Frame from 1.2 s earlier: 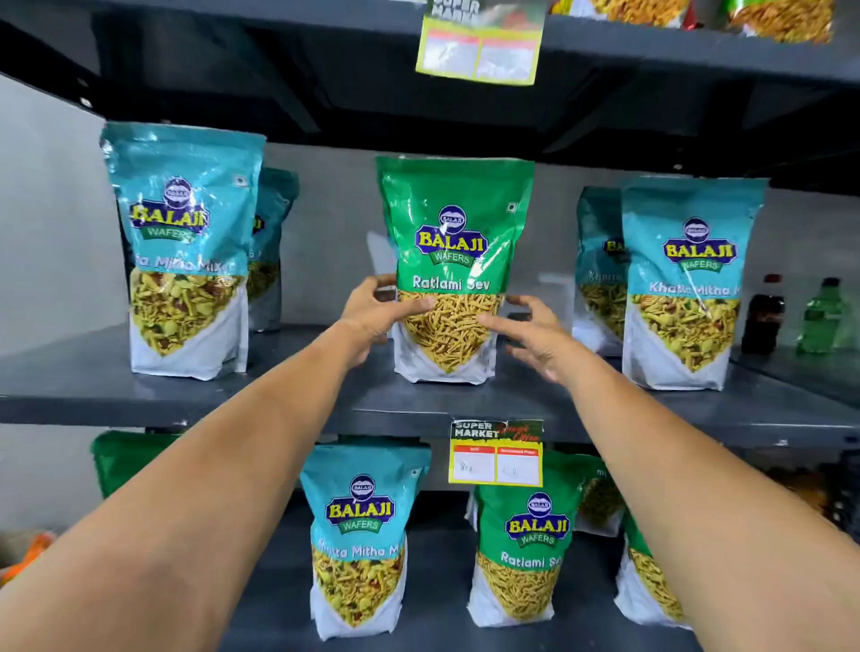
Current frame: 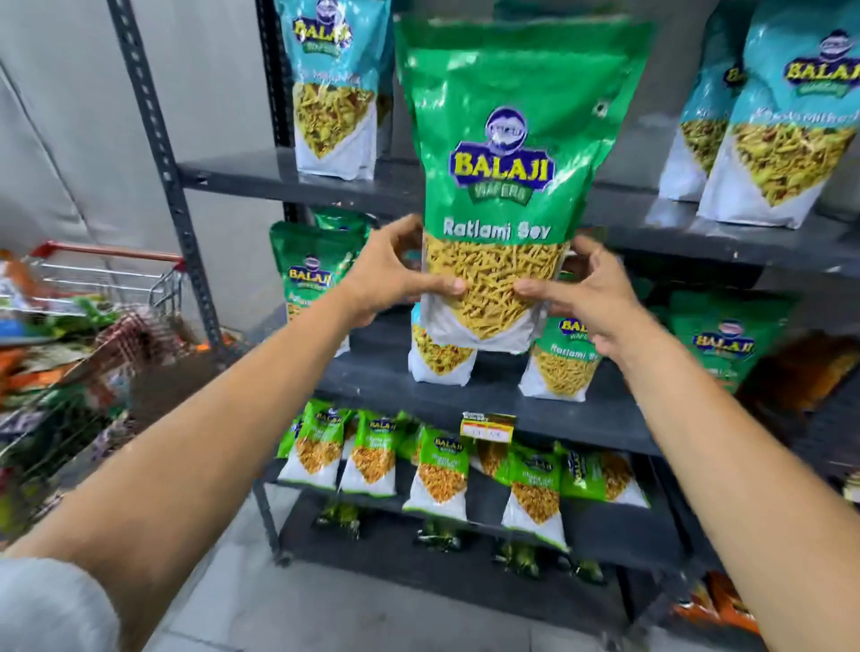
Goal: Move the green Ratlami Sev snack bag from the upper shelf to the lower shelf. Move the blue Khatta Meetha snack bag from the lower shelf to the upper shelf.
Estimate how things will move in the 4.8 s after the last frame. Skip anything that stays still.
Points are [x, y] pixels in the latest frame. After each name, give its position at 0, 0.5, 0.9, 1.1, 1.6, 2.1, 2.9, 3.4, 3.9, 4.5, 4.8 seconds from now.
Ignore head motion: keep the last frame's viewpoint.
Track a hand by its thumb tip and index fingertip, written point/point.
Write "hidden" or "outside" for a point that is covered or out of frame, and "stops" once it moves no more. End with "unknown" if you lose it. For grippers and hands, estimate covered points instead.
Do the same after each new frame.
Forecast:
green Ratlami Sev snack bag: [500, 188] [366, 288] [357, 297] [360, 298] stops
blue Khatta Mitha snack bag: [441, 347] [441, 347] [441, 347] [441, 347] [455, 310] [471, 321] [514, 223] [561, 50] [554, 92] [546, 110] [546, 110]
left hand: [464, 291]/[448, 242] [346, 354]/[339, 315] [346, 347]/[338, 320] [347, 349]/[328, 331] [447, 364]/[412, 338] [458, 383]/[435, 351] [468, 335]/[450, 285] [529, 153]/[500, 124] [529, 159]/[510, 135] [478, 211]/[454, 177] [416, 366]/[386, 335]
right hand: [516, 289]/[539, 244] [375, 340]/[406, 324] [369, 341]/[389, 331] [384, 350]/[400, 345] [453, 376]/[481, 353] [471, 392]/[489, 369] [521, 352]/[551, 305] [572, 164]/[601, 131] [563, 174]/[579, 152] [575, 216]/[616, 184] [512, 383]/[549, 354]

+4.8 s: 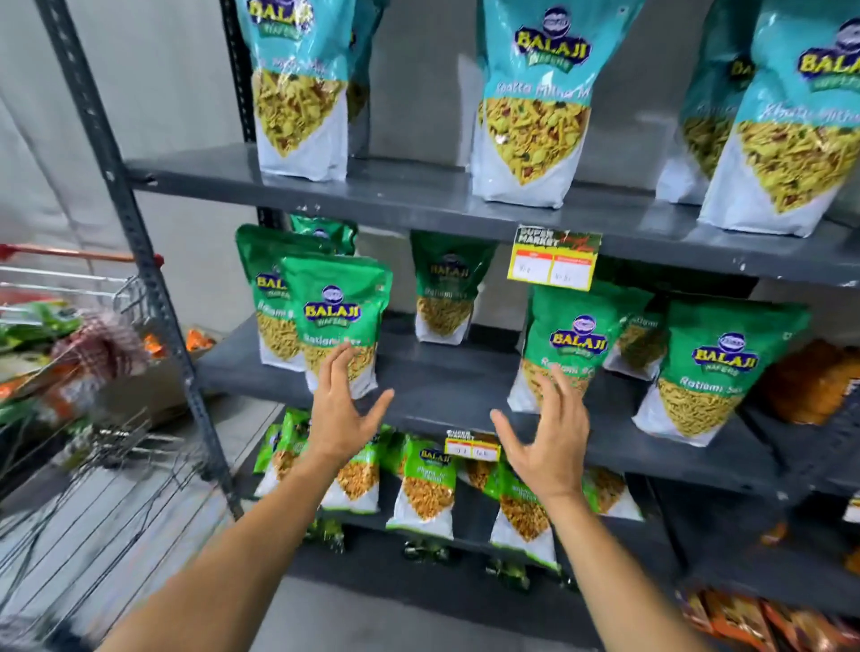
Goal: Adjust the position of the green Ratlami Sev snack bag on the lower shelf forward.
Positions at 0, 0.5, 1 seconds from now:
green Ratlami Sev snack bag: [336, 323] [336, 323] [352, 315]
left hand: [390, 390]/[358, 355] [340, 377]/[296, 352] [350, 366]/[322, 339]
right hand: [497, 410]/[537, 377] [391, 414]/[430, 381] [357, 373]/[382, 351]

